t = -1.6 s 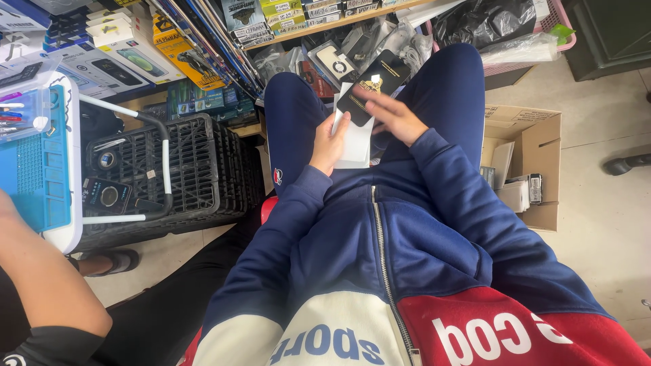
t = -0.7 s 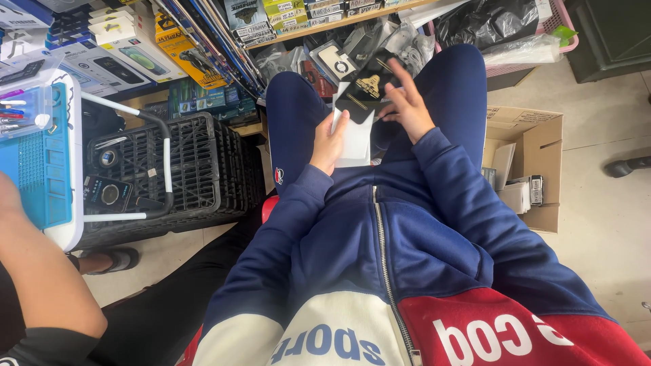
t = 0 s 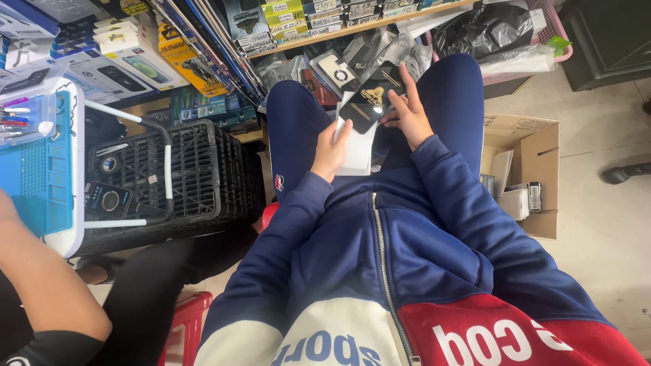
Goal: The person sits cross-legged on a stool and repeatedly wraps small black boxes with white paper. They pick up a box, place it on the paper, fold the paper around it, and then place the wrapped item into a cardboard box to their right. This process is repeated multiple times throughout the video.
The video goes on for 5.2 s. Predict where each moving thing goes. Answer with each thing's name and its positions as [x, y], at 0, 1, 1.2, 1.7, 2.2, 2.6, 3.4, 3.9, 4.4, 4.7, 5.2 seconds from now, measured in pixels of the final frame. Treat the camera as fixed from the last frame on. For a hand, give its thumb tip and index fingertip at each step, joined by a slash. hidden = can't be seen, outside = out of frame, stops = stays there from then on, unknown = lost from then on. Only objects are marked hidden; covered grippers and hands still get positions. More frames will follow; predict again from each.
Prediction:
black screen protector with gold logo: [372, 99] [380, 97] [378, 98] [371, 93] [362, 90] [361, 87] [375, 98] [381, 102] [371, 96] [373, 98] [362, 89]
right hand: [390, 91]/[401, 64] [354, 133]/[345, 116] [380, 98]/[380, 74] [363, 111]/[355, 105] [360, 122]/[348, 110] [368, 114]/[357, 114] [376, 103]/[375, 78] [362, 122]/[352, 112] [360, 120]/[354, 99] [384, 92]/[389, 69] [366, 118]/[355, 115]

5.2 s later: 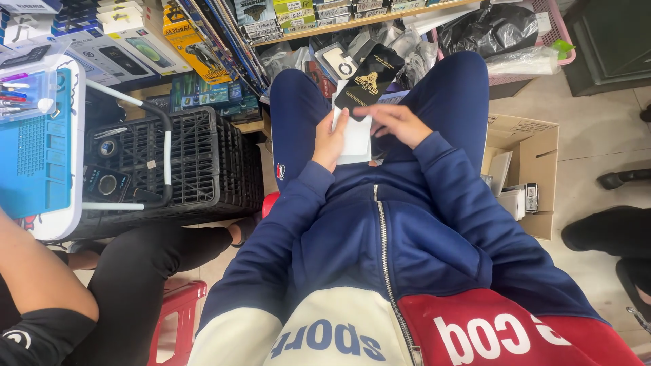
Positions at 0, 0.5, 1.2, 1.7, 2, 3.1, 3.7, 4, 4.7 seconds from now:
black screen protector with gold logo: [368, 82] [385, 92] [387, 91] [374, 87] [371, 82] [385, 97] [386, 95] [388, 91] [412, 79]
left hand: [349, 107]/[353, 114] [360, 114]/[363, 123] [361, 114]/[362, 126] [354, 107]/[357, 116] [352, 106]/[357, 116] [364, 116]/[365, 128] [364, 114]/[365, 126] [367, 116]/[368, 122] [364, 116]/[365, 120]
right hand: [371, 111]/[360, 108] [366, 115]/[359, 102] [361, 121]/[352, 105] [382, 95]/[379, 76] [372, 110]/[362, 114] [397, 85]/[410, 58] [405, 80]/[424, 57] [396, 85]/[394, 88] [427, 69]/[420, 77]

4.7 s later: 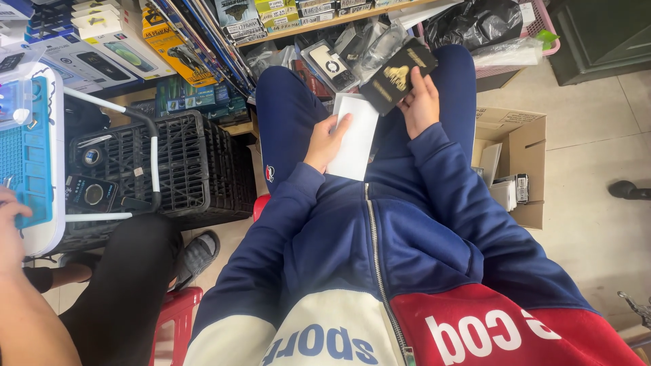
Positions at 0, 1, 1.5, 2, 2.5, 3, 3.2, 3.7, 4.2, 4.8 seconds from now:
black screen protector with gold logo: [398, 76] [380, 87] [366, 95] hidden hidden hidden hidden hidden hidden hidden
white paper sleeve: [352, 138] [356, 141] [354, 139] [355, 137] [486, 82] [515, 193] [512, 204] stops
white paper sleeve: hidden [345, 106] [341, 103] [348, 100] [356, 131] [359, 132] [362, 131] [369, 130] [384, 135] [390, 135]
open cardboard box: [508, 167] [508, 167] [508, 167] [508, 167] [508, 167] [508, 167] [509, 156] [511, 163] [520, 166] [520, 182]
left hand: [352, 116]/[353, 119] [354, 118]/[359, 122] [349, 115]/[356, 122] [347, 114]/[353, 118] [346, 113]/[363, 116] [353, 114]/[367, 116] [355, 113]/[369, 116] [365, 114]/[377, 115] [380, 125]/[392, 116] [388, 128]/[401, 114]
right hand: [412, 66]/[405, 74] [388, 81]/[390, 70] [378, 88]/[374, 84] [361, 112]/[362, 101] [524, 80]/[527, 83] [524, 201]/[526, 202] [511, 206]/[513, 207] [507, 211]/[507, 209] [488, 195]/[489, 201] [481, 233]/[480, 227]

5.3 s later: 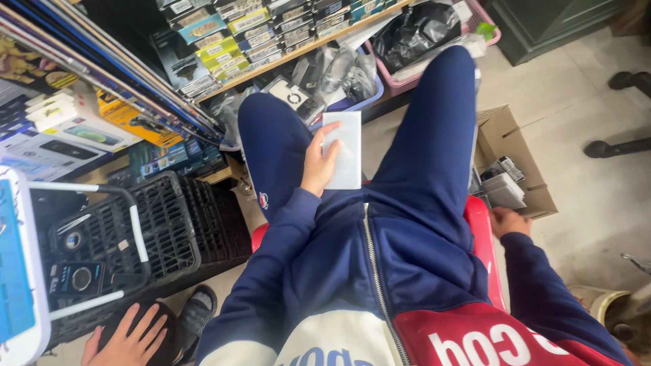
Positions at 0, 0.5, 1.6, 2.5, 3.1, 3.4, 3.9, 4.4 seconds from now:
white paper sleeve: [342, 150] [343, 148] [356, 151] [351, 150] [347, 157] stops
black screen protector with gold logo: hidden hidden hidden [411, 83] [368, 113] [360, 112] stops
left hand: [337, 143]/[339, 123] [337, 136]/[333, 124] [355, 145]/[356, 145] [345, 139]/[347, 143] [344, 142]/[350, 140] [339, 139]/[344, 142] stops
right hand: [486, 212]/[490, 212] [421, 83]/[415, 87] [369, 109]/[368, 110] [424, 79]/[416, 88] [374, 105]/[399, 68] [345, 150]/[332, 139] [352, 131]/[345, 108] [366, 113]/[372, 79]

